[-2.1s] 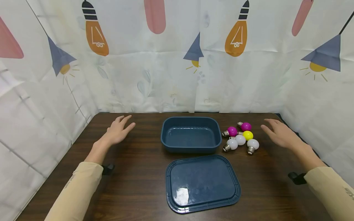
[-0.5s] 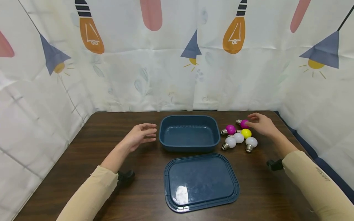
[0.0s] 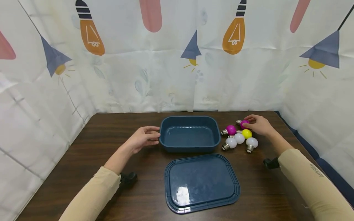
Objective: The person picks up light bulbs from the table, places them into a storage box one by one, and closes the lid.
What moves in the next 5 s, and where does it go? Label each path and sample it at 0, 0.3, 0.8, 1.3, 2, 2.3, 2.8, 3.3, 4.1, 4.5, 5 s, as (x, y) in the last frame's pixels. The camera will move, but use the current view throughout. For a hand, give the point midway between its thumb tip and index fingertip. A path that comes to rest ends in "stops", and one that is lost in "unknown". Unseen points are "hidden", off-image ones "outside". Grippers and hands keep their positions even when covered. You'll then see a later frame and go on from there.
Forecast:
magenta light bulb: (244, 124) (244, 124) (245, 122) (244, 118) (231, 115) (225, 116) (219, 116) (212, 119) (202, 125) (199, 126) (196, 128)
right hand: (240, 122) (240, 122) (242, 120) (240, 116) (227, 114) (221, 114) (215, 116) (208, 118) (197, 124) (194, 126) (191, 128)

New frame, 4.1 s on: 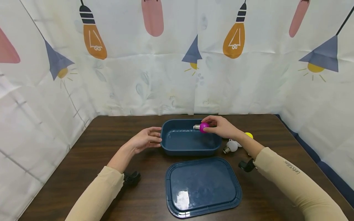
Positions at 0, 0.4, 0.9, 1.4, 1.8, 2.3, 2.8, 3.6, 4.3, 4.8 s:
magenta light bulb: (203, 128) (200, 129) (197, 131) (193, 132) (191, 133) (188, 131) (187, 132) (182, 131) (179, 133) (179, 133)
right hand: (198, 127) (195, 129) (192, 131) (188, 132) (186, 133) (183, 131) (181, 131) (176, 131) (173, 132) (173, 132)

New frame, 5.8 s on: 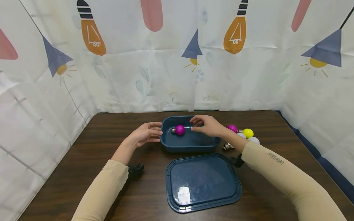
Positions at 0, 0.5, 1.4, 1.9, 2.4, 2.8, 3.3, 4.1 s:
right hand: (186, 126) (191, 125) (204, 121) (213, 119) (224, 118) (235, 120) (245, 125) (252, 134)

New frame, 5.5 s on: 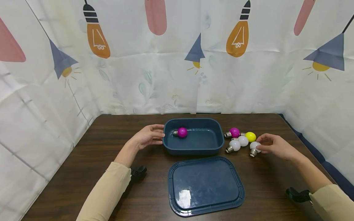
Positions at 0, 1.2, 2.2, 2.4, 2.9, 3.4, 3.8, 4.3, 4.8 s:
white light bulb: (255, 148) (256, 146) (254, 137) (252, 135) (251, 133) (247, 131) (242, 128) (235, 126) (227, 127)
right hand: (253, 146) (254, 143) (252, 134) (251, 133) (250, 132) (246, 129) (240, 126) (233, 125) (225, 126)

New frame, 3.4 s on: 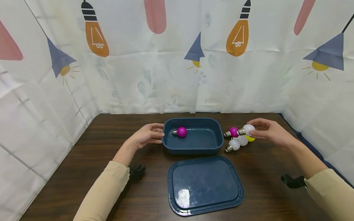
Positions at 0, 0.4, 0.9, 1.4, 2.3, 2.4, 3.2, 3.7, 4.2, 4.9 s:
white light bulb: (247, 130) (242, 128) (235, 126) (227, 127) (217, 129) (216, 129) (207, 130) (200, 133) (195, 135) (190, 137)
right hand: (245, 129) (240, 126) (233, 125) (225, 126) (214, 129) (213, 128) (203, 130) (197, 132) (191, 135) (186, 137)

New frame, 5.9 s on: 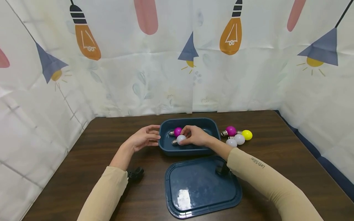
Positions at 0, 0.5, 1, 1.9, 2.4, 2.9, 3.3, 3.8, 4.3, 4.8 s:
right hand: (175, 141) (175, 140) (176, 139) (195, 129) (209, 128) (228, 126) (239, 127) (245, 127) (245, 131) (242, 135)

